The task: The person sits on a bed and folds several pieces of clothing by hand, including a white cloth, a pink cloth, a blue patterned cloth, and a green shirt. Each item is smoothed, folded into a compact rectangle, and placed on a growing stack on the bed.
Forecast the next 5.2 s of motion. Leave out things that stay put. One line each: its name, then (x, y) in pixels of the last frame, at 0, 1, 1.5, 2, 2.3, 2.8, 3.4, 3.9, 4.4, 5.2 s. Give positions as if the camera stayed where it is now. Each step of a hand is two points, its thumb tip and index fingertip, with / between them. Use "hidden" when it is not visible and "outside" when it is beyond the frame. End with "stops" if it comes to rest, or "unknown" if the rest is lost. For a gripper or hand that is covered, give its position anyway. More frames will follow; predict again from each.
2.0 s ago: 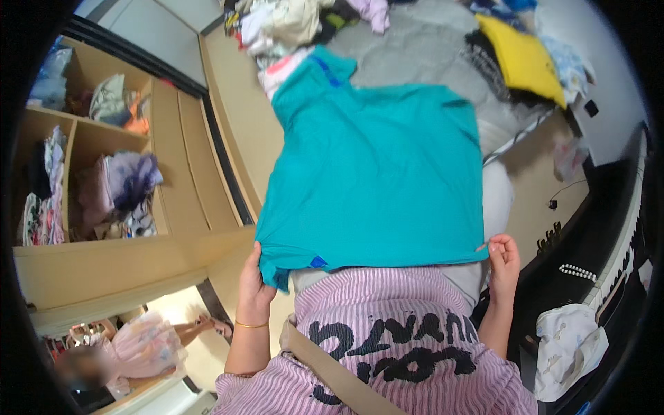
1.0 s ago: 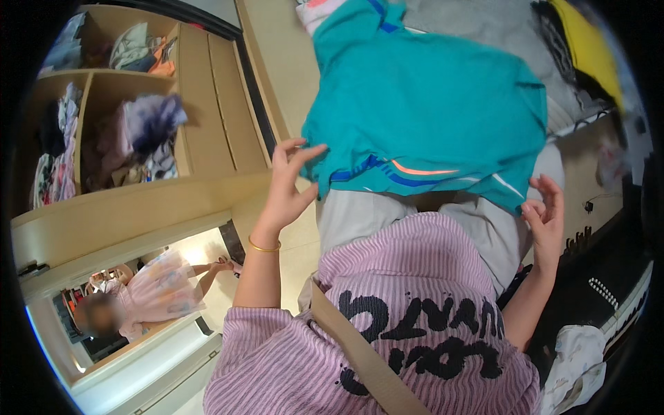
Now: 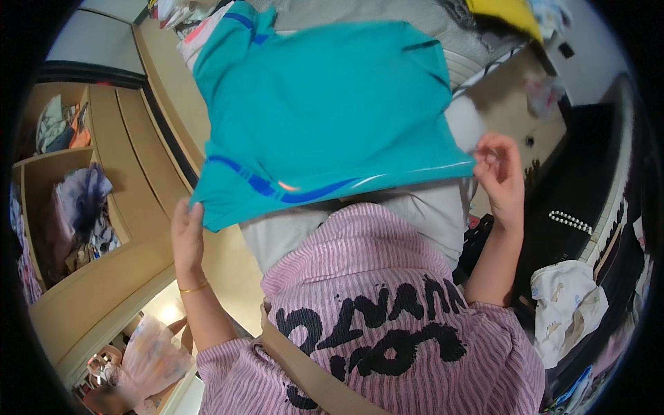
teal green T-shirt: (330, 109) (320, 112) (313, 108) (325, 108) (330, 107) (323, 106) (325, 130) (323, 135) (344, 134) (345, 122)
left hand: (200, 206)/(204, 203) (237, 181)/(232, 176) (208, 109)/(196, 86) (241, 32)/(229, 21) (235, 31)/(234, 30) (213, 35)/(218, 26) (200, 140)/(207, 136) (210, 133)/(206, 121) (261, 95)/(245, 75) (418, 70)/(414, 64)
right hand: (476, 168)/(486, 144) (452, 152)/(455, 148) (455, 116)/(452, 105) (403, 48)/(417, 59) (457, 23)/(457, 30) (426, 34)/(430, 24) (452, 84)/(452, 78) (443, 87)/(449, 76) (437, 110)/(449, 117) (420, 154)/(432, 135)

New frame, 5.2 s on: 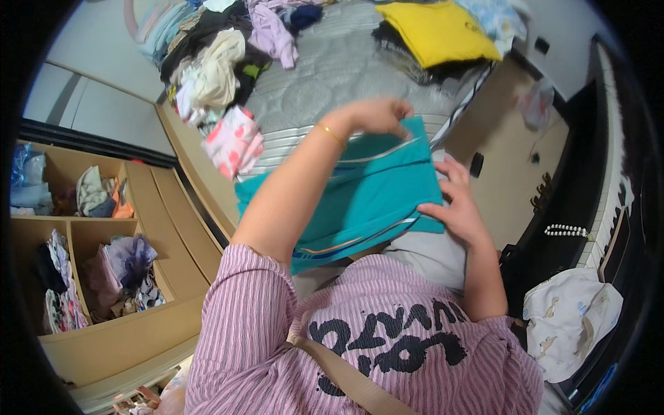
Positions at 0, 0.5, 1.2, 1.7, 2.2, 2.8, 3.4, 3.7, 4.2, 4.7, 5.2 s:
teal green T-shirt: (358, 195) (375, 173) (354, 192) (364, 190) (361, 158) (360, 161) (358, 163) (356, 159) (346, 160) stops
left hand: (409, 138)/(405, 133) (409, 82)/(409, 77) (286, 178)/(275, 163) (303, 169)/(287, 172) (336, 112)/(327, 108) (351, 99)/(344, 98) (363, 108)/(354, 98) (363, 96)/(361, 96) (313, 112)/(315, 105) (293, 119)/(296, 111) (292, 121)/(291, 108)
right hand: (421, 210)/(429, 192) (466, 156)/(476, 153) (412, 171)/(416, 160) (374, 121)/(376, 112) (389, 90)/(391, 86) (400, 88)/(404, 84) (388, 214)/(388, 198) (395, 186)/(395, 175) (313, 219)/(305, 211) (312, 232)/(302, 223) (320, 240)/(307, 226)

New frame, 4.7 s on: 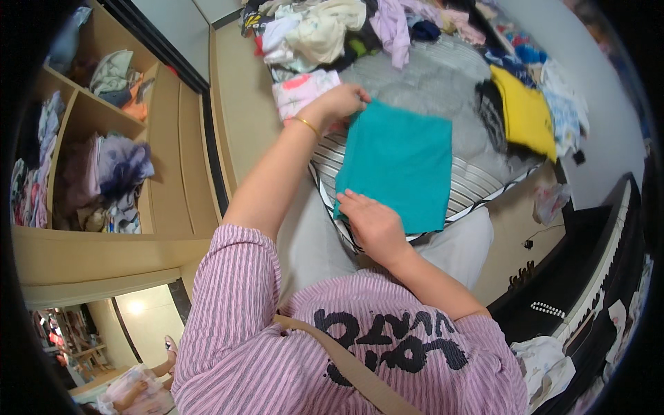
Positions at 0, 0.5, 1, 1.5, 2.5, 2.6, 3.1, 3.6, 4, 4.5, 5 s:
teal green T-shirt: (396, 166) (396, 167) (396, 162) (399, 165) (397, 157) (398, 157) (387, 179) (388, 181) (393, 176) (391, 174) (396, 172)
left hand: (365, 110)/(369, 105) (361, 111)/(364, 99) (354, 107)/(359, 91) (358, 129)/(366, 124) (367, 118)/(360, 103) (367, 118)/(362, 101) (358, 129)/(354, 136) (355, 131)/(343, 134) (356, 130)/(342, 134) (348, 123)/(338, 121) (351, 120)/(344, 117)
right hand: (350, 219)/(345, 207) (350, 229)/(346, 211) (350, 218)/(349, 201) (349, 220)/(350, 203) (379, 175)/(376, 163) (380, 175)/(378, 162) (382, 143)/(385, 136) (351, 117)/(359, 114) (426, 119)/(429, 116) (437, 236)/(446, 215) (438, 230)/(440, 224)

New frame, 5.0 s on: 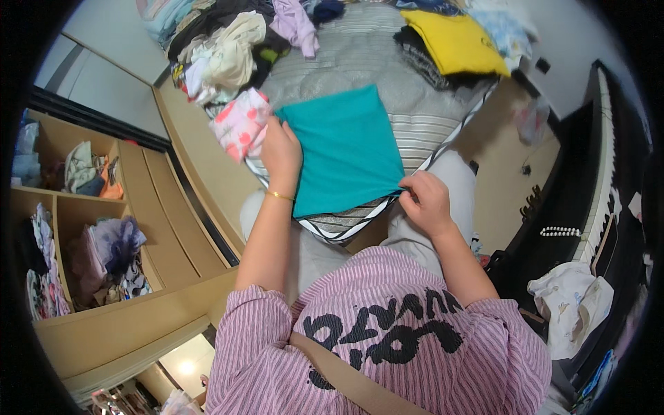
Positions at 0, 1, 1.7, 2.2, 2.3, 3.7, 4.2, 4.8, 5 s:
teal green T-shirt: (342, 151) (347, 148) (358, 122) (357, 163) (357, 164) (355, 163) (360, 171) (351, 160) (348, 163)
left hand: (286, 123)/(280, 122) (279, 119)/(295, 105) (277, 121)/(284, 107) (294, 133)/(291, 129) (295, 134)/(291, 130) (376, 104)/(368, 117) (399, 119)/(399, 107) (334, 163)/(331, 145) (300, 169)/(290, 153)
right hand: (407, 190)/(405, 184) (317, 217)/(305, 202) (436, 71)/(422, 62) (398, 97)/(399, 87) (393, 98)/(394, 88) (409, 191)/(415, 180) (422, 177)/(422, 183) (412, 171)/(418, 177) (406, 152)/(414, 157)

